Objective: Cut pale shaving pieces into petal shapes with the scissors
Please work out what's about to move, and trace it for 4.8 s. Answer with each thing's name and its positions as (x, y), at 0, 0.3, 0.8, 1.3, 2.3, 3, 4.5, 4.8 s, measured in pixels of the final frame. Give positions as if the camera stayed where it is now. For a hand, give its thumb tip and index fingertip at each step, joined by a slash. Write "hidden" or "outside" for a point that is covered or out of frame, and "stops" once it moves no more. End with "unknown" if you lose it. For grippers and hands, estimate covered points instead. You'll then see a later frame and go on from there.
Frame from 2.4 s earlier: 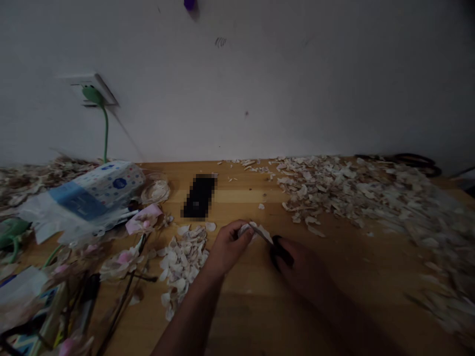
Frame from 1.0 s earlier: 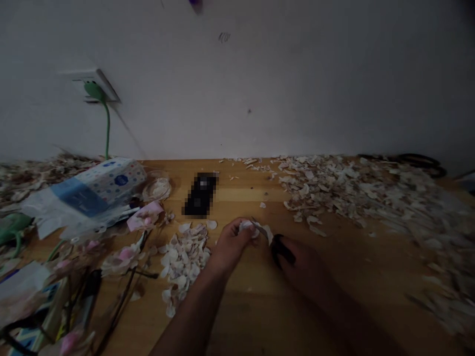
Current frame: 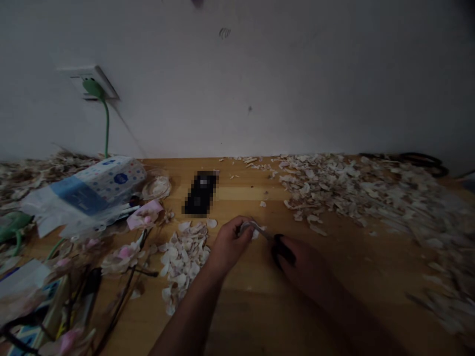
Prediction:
black-handled scissors: (275, 243) (275, 242) (276, 242) (276, 240) (277, 242) (277, 242) (280, 239) (317, 225)
left hand: (254, 227)/(255, 229) (256, 228)/(256, 232) (257, 226)/(257, 238) (258, 223)/(259, 230) (258, 226)/(257, 227) (256, 223)/(254, 222) (258, 226)/(260, 229) (246, 219)/(254, 216)
right hand: (280, 254)/(274, 246) (279, 252)/(273, 246) (281, 252)/(274, 245) (280, 252)/(274, 242) (282, 252)/(275, 248) (282, 253)/(276, 249) (283, 247)/(276, 244) (302, 231)/(296, 221)

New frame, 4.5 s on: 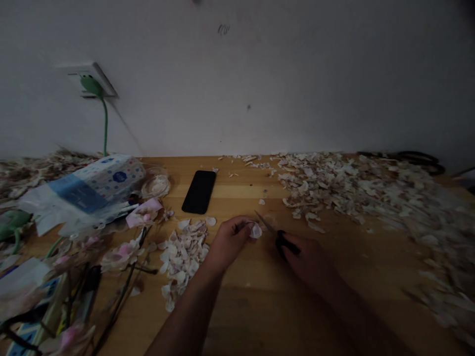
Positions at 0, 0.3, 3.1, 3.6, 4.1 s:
black-handled scissors: (278, 236) (315, 222) hidden hidden (331, 335)
pale shaving piece: (255, 230) (255, 221) (276, 303) (276, 307) (275, 310)
left hand: (257, 224)/(259, 227) (245, 217)/(253, 214) (273, 290)/(265, 289) (274, 297)/(263, 294) (273, 297)/(264, 293)
right hand: (282, 244)/(274, 241) (300, 228)/(295, 218) unknown

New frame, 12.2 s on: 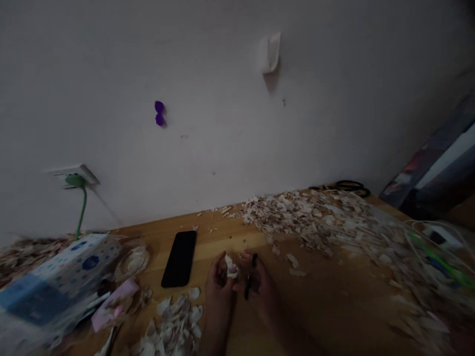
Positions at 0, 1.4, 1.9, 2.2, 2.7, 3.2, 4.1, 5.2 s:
black-handled scissors: hidden (257, 269) (267, 264) (257, 272) (253, 281) (255, 282) (267, 264) (260, 271)
pale curled shaving piece: (232, 267) (242, 272) (245, 266) (234, 264) (232, 265) (230, 266) (228, 265) (234, 269)
left hand: (236, 270)/(226, 253) (235, 268)/(235, 261) (248, 275)/(236, 253) unknown

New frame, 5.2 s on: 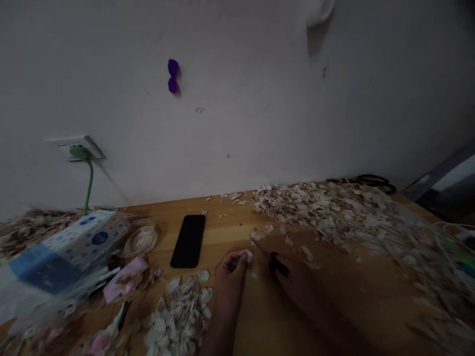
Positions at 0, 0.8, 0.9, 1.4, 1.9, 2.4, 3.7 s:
black-handled scissors: (272, 259) (262, 266) stops
left hand: (246, 254)/(246, 256) (242, 254)/(236, 254) (241, 254)/(236, 254) (247, 256)/(244, 256) (244, 255)/(239, 256) (245, 256)/(245, 255) (247, 256)/(247, 255)
right hand: (274, 266)/(268, 263) (266, 278)/(263, 269) (266, 279)/(263, 267) (265, 277)/(263, 270) (265, 279)/(264, 273) stops

